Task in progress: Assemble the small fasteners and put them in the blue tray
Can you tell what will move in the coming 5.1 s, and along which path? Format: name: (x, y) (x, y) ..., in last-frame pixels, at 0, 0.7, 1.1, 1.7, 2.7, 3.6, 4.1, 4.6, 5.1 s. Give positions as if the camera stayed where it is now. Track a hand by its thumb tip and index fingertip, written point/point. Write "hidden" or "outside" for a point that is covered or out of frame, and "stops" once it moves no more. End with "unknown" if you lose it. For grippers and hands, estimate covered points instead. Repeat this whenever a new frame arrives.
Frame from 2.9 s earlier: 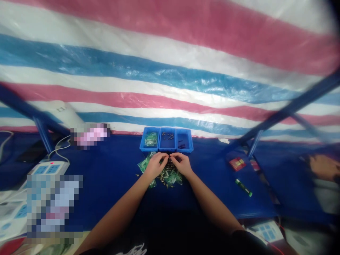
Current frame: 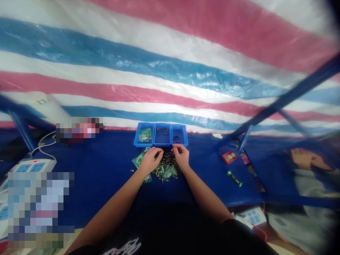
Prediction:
right hand: (175, 147)/(173, 145) (171, 152)/(169, 149) (171, 152)/(169, 150) (169, 154)/(167, 153) stops

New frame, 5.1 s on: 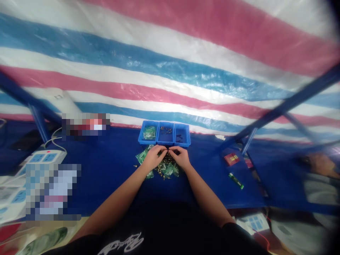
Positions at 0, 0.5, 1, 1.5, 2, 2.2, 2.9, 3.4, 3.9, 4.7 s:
small dark fastener: (168, 149) (168, 148) (168, 148) (169, 148) (179, 140) (181, 141) hidden hidden hidden hidden
left hand: (166, 151)/(167, 150) (166, 151)/(167, 150) (166, 151)/(166, 151) (166, 151)/(166, 152) (166, 151)/(166, 151) (166, 151)/(167, 151) (166, 151)/(166, 152) (164, 151)/(165, 152) (156, 151)/(158, 149) (163, 169)/(159, 154)
right hand: (170, 151)/(169, 149) (170, 151)/(170, 148) (170, 151)/(169, 148) (171, 150)/(170, 148) (181, 143)/(181, 138) (182, 143)/(181, 139) (180, 145)/(179, 143) (178, 150)/(176, 147) stops

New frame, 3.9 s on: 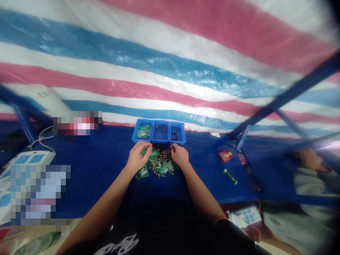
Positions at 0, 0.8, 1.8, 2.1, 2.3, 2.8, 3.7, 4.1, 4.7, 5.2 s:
left hand: (151, 150)/(152, 148) (158, 168)/(154, 152) (161, 153)/(164, 148) (159, 154)/(162, 151) (160, 153)/(162, 151) (155, 156)/(157, 150) (158, 152)/(160, 151) stops
right hand: (173, 149)/(171, 148) (173, 149)/(171, 148) (165, 151)/(163, 149) (163, 153)/(161, 151) (164, 152)/(162, 151) (162, 154)/(159, 151) stops

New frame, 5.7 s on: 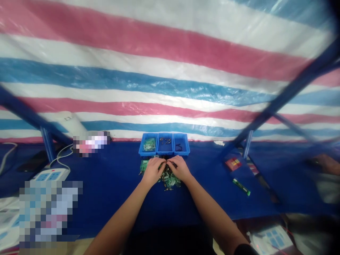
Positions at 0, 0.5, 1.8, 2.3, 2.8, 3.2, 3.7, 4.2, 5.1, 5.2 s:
small green plastic packet: hidden hidden (161, 160) (162, 160) (152, 156) (147, 153) hidden hidden hidden hidden
left hand: (165, 164)/(166, 163) (165, 164)/(167, 162) (161, 161)/(163, 161) (162, 162)/(163, 163) (153, 156)/(154, 155) (147, 154)/(148, 153) (162, 164)/(164, 161) stops

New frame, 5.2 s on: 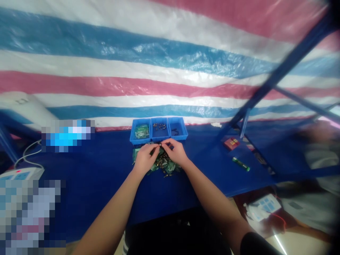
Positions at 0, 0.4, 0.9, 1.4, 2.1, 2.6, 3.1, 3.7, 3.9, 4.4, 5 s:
small black and brass fastener: (160, 145) (160, 145) (161, 145) (158, 146) (158, 145) (158, 146) (158, 146) (158, 146) (158, 146) (158, 146) (162, 136)
right hand: (163, 145)/(162, 144) (162, 146)/(160, 145) (161, 148)/(162, 143) (160, 149)/(159, 145) (160, 149)/(158, 144) (160, 149)/(157, 145) (159, 150)/(157, 145) (159, 151)/(156, 146) (159, 150)/(157, 146) (159, 150)/(157, 146) (164, 144)/(163, 134)

